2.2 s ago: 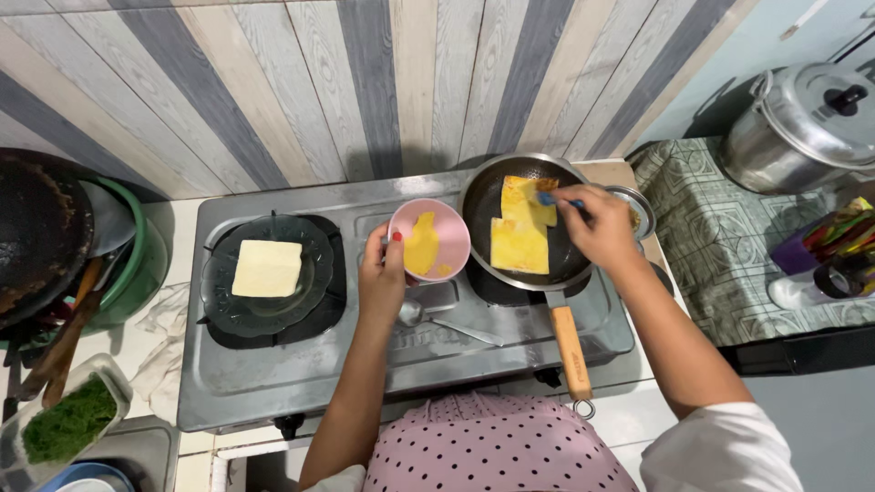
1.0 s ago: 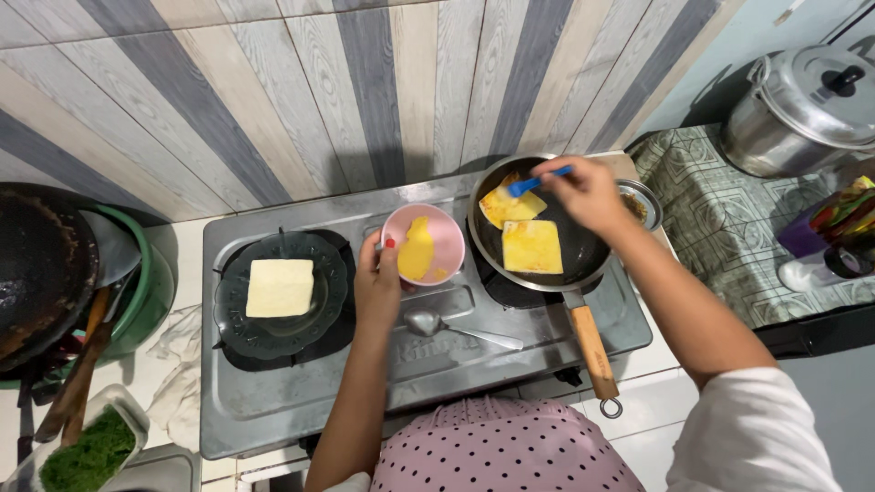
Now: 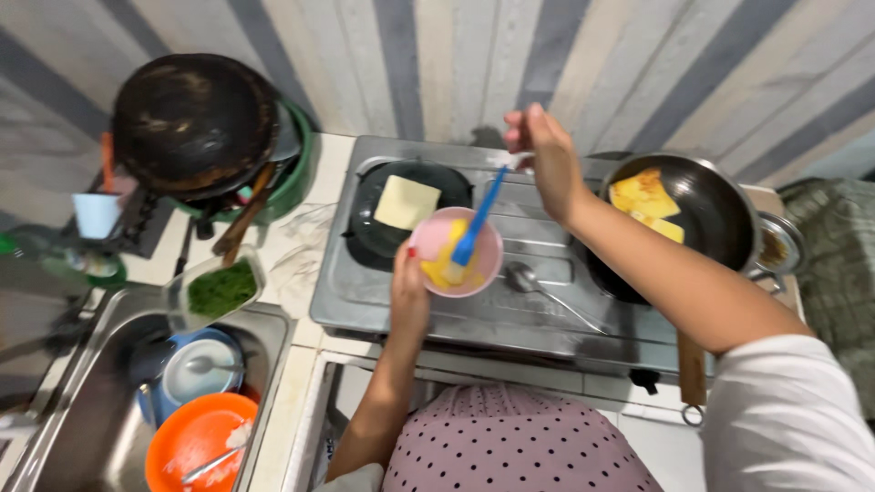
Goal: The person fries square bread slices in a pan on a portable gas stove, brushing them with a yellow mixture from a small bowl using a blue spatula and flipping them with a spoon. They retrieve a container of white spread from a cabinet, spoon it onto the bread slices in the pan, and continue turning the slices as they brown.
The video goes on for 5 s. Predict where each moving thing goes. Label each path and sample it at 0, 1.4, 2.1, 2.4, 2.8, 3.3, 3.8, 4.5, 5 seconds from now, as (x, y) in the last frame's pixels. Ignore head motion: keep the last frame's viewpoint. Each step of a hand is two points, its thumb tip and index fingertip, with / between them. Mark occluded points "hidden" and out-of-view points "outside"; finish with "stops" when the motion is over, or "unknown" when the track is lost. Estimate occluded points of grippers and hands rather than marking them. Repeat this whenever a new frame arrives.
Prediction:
small pink bowl: (455, 251) (470, 228) (642, 242) (657, 241) (654, 274) (526, 218) (365, 189) (576, 199) (572, 209)
blue silicone brush: (477, 223) (498, 201) (677, 217) (690, 218) (729, 185) (540, 216) (374, 154) (594, 174) (590, 187)
plain white bread slice: (406, 202) (730, 202) (763, 215) (784, 212) (631, 238) (580, 161) (426, 209) stops
left hand: (411, 252)/(422, 237) (427, 225)/(437, 210) (555, 230)/(559, 217) (565, 231)/(569, 215) (567, 238)/(575, 226) (472, 217)/(479, 206) (330, 203)/(333, 188) (540, 205)/(539, 194) (536, 212)/(531, 200)
right hand: (536, 119)/(514, 126) (746, 192)/(757, 188) (778, 207)/(780, 203) (797, 198)/(802, 192) (650, 219)/(644, 202) (616, 158)/(617, 139) (440, 192)/(442, 178) (598, 304)/(601, 295) (590, 311)/(596, 305)

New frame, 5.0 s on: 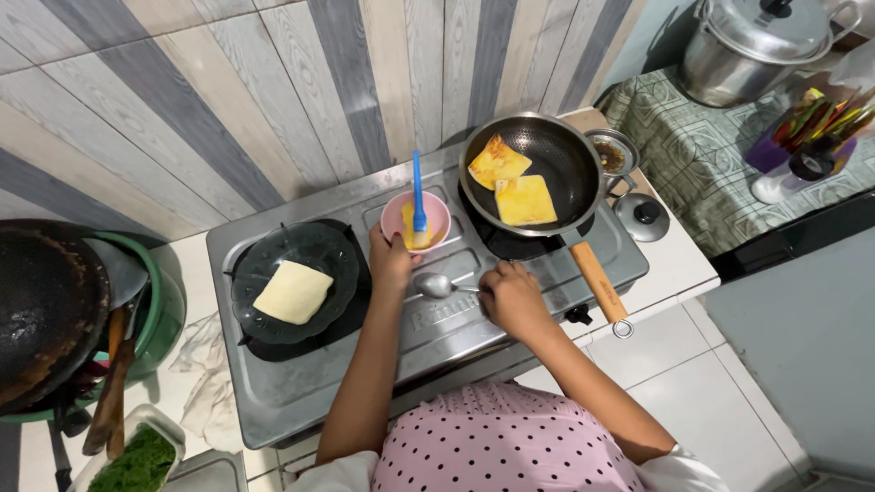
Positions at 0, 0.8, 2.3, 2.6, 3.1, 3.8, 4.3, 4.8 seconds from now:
metal spoon: (462, 288) (589, 177) (566, 178) (589, 162) (567, 171) (532, 165) (551, 164) (541, 152)
yellow toasted bread slice: (498, 163) (498, 163) (498, 163) (498, 163) (498, 163) (493, 169) (512, 164) (507, 186)
yellow toasted bread slice: (525, 200) (525, 200) (544, 186) (543, 194) stops
left hand: (397, 232)/(388, 222) (396, 235)/(383, 223) (427, 250)/(396, 237) (428, 249)/(399, 235) (431, 251)/(404, 238) (448, 251)/(428, 237) (450, 248)/(432, 235) (455, 247)/(437, 234)
right hand: (482, 297)/(485, 288) (611, 175)/(612, 171) (609, 181)/(598, 172) (627, 164)/(627, 162) (593, 170)/(593, 165) (547, 164)/(549, 157) (563, 163)/(564, 159) (570, 164)/(568, 161)

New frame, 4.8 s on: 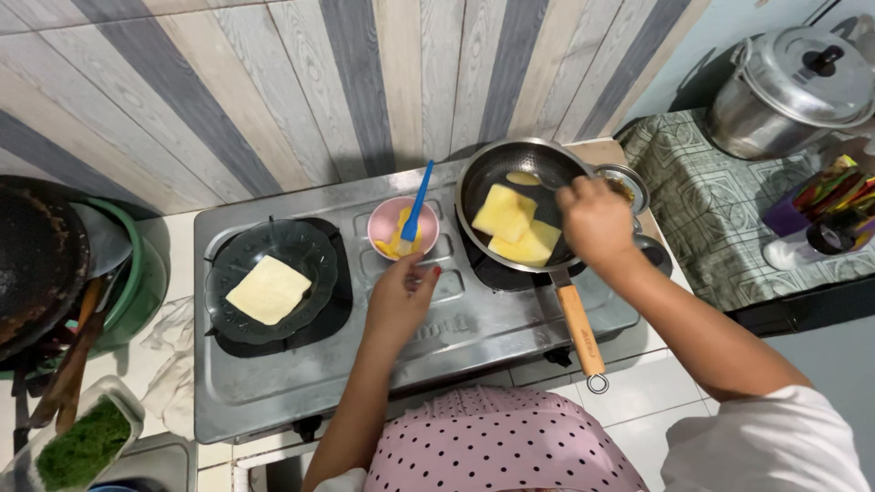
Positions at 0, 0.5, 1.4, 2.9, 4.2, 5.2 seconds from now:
small pink bowl: (403, 228) (403, 228) (406, 229) (506, 266) (402, 242) (408, 240)
blue silicone brush: (418, 205) (418, 205) (420, 205) (522, 304) (512, 224) (509, 251)
metal spoon: (544, 184) (531, 215) (572, 193) (437, 314) stops
yellow toasted bread slice: (505, 213) (507, 210) (527, 197) (523, 182) stops
yellow toasted bread slice: (528, 243) (528, 243) (528, 243) (528, 243) (499, 232) (498, 236)
left hand: (438, 272)/(422, 255) (439, 274)/(425, 256) (380, 230)/(379, 228) (472, 240)/(483, 236) (362, 232)/(374, 226) (369, 230)/(378, 225)
right hand: (570, 204)/(568, 200) (557, 223)/(547, 216) (592, 202)/(589, 198) (545, 335)/(532, 317) (522, 241)/(524, 237) (521, 260)/(521, 255)

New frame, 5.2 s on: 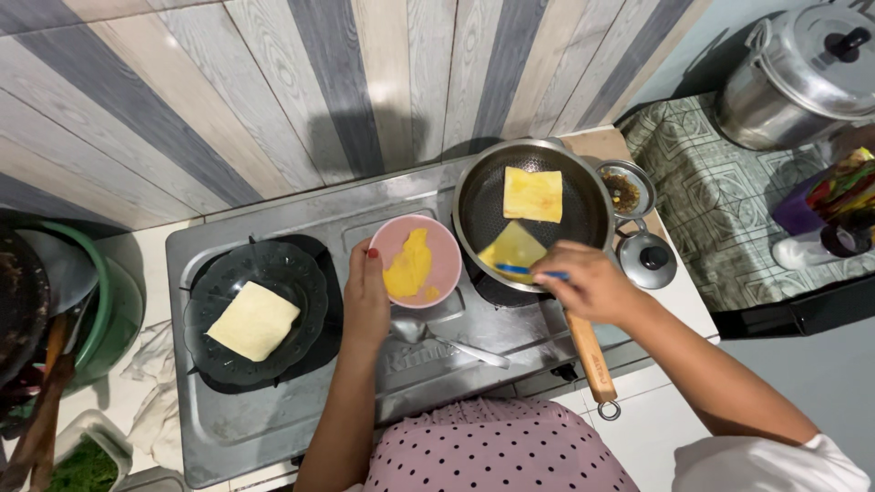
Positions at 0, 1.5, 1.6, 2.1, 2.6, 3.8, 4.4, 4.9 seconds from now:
small pink bowl: (416, 261) (421, 264) (420, 261) (419, 261) (426, 261) (479, 253) (446, 254) (434, 253)
blue silicone brush: (528, 272) (578, 270) (595, 266) (574, 262) (539, 259) (530, 274) (569, 211) (539, 237)
yellow toasted bread slice: (514, 254) (553, 243) (547, 255) (539, 258) (519, 258) (528, 256) stops
left hand: (372, 251)/(381, 243) (379, 252)/(387, 244) (379, 252)/(386, 244) (378, 254)/(386, 246) (385, 252)/(392, 244) (443, 235)/(445, 225) (409, 238)/(415, 230) (394, 241)/(401, 231)
right hand: (539, 279)/(538, 274) (588, 287)/(590, 279) (606, 272)/(603, 269) (592, 282)/(590, 279) (546, 275)/(546, 274) (558, 297)/(551, 296) (585, 218)/(586, 209) (565, 250)/(555, 243)

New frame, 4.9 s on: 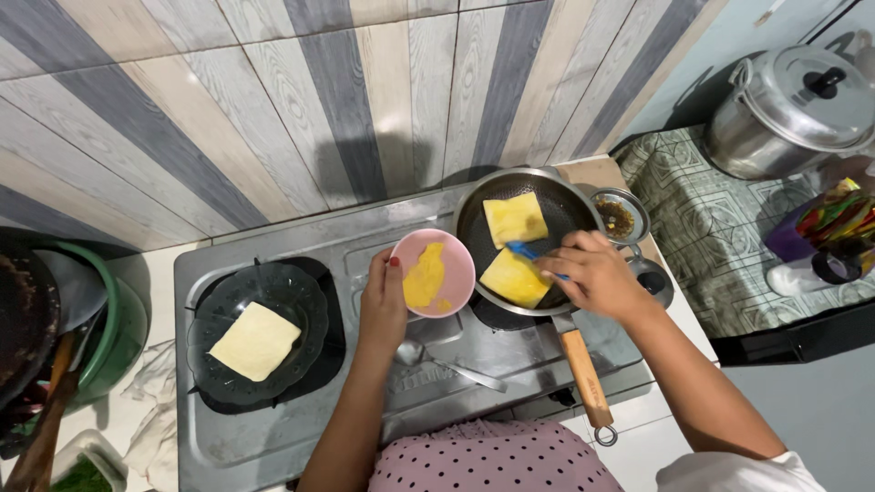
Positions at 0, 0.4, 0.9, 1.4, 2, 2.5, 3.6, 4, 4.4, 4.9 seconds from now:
small pink bowl: (432, 273) (432, 273) (427, 274) (427, 275) (413, 276) (415, 278) (438, 284) (424, 288) stops
blue silicone brush: (533, 258) (535, 265) (513, 259) (531, 213) (555, 232) (577, 266) (570, 260) (566, 273) (592, 295) (592, 281)
yellow toasted bread slice: (515, 219) (512, 221) (512, 221) (512, 221) (521, 220) (528, 228) stops
left hand: (393, 261)/(401, 252) (391, 261)/(399, 253) (386, 262)/(394, 254) (389, 265)/(396, 257) (373, 268)/(379, 260) (376, 267)/(382, 259) (398, 272)/(403, 259) (384, 278)/(389, 266) (385, 279)/(392, 267) (381, 287)/(388, 276)
right hand: (558, 271)/(548, 264) (556, 279)/(546, 266) (535, 279)/(522, 271) (545, 214)/(543, 212) (574, 253)/(563, 239) (595, 284)/(589, 270) (587, 272)/(585, 260) (578, 289)/(571, 276) (609, 312)/(597, 296) (610, 298)/(601, 284)

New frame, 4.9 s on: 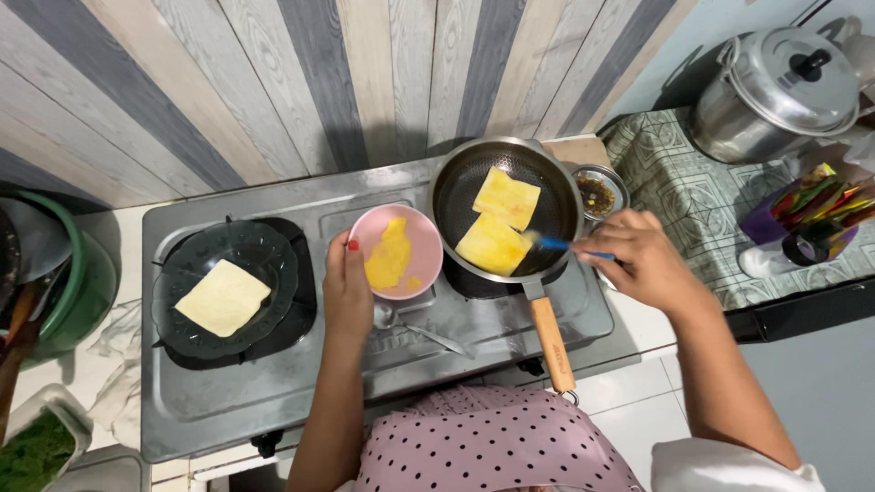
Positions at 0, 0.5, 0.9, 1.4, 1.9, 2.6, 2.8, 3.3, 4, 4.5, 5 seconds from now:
small pink bowl: (396, 251) (389, 254) (388, 245) (384, 241) (396, 240) (391, 239) (391, 239) (387, 240) (387, 245) (393, 247) (443, 255)
blue silicone brush: (566, 247) (559, 246) (559, 266) (527, 218) (526, 195) (578, 180) (550, 210) (549, 243) (518, 211) (535, 234) (499, 283)
yellow toasted bread slice: (506, 198) (506, 198) (506, 198) (506, 198) (513, 197) (509, 194) (509, 195) (511, 196) (526, 187) (530, 196) (530, 196)
yellow toasted bread slice: (494, 245) (494, 245) (495, 248) (494, 243) (494, 243) (494, 243) (494, 243) (492, 240) (487, 221) stops
left hand: (352, 244)/(361, 235) (345, 247)/(356, 237) (343, 237)/(355, 229) (339, 233)/(354, 227) (352, 232)/(364, 225) (348, 233)/(360, 227) (347, 233)/(358, 226) (343, 234)/(354, 227) (340, 240)/(353, 234) (349, 240)/(359, 233) (407, 239)/(410, 225)
right hand: (582, 265)/(574, 251) (577, 235)/(574, 231) (574, 269)/(569, 261) (547, 242)/(534, 225) (544, 224)/(531, 213) (585, 177)/(587, 175) (564, 226)/(558, 216) (559, 254)/(553, 244) (533, 222)/(530, 212) (548, 245)/(545, 235) (525, 299)/(519, 285)

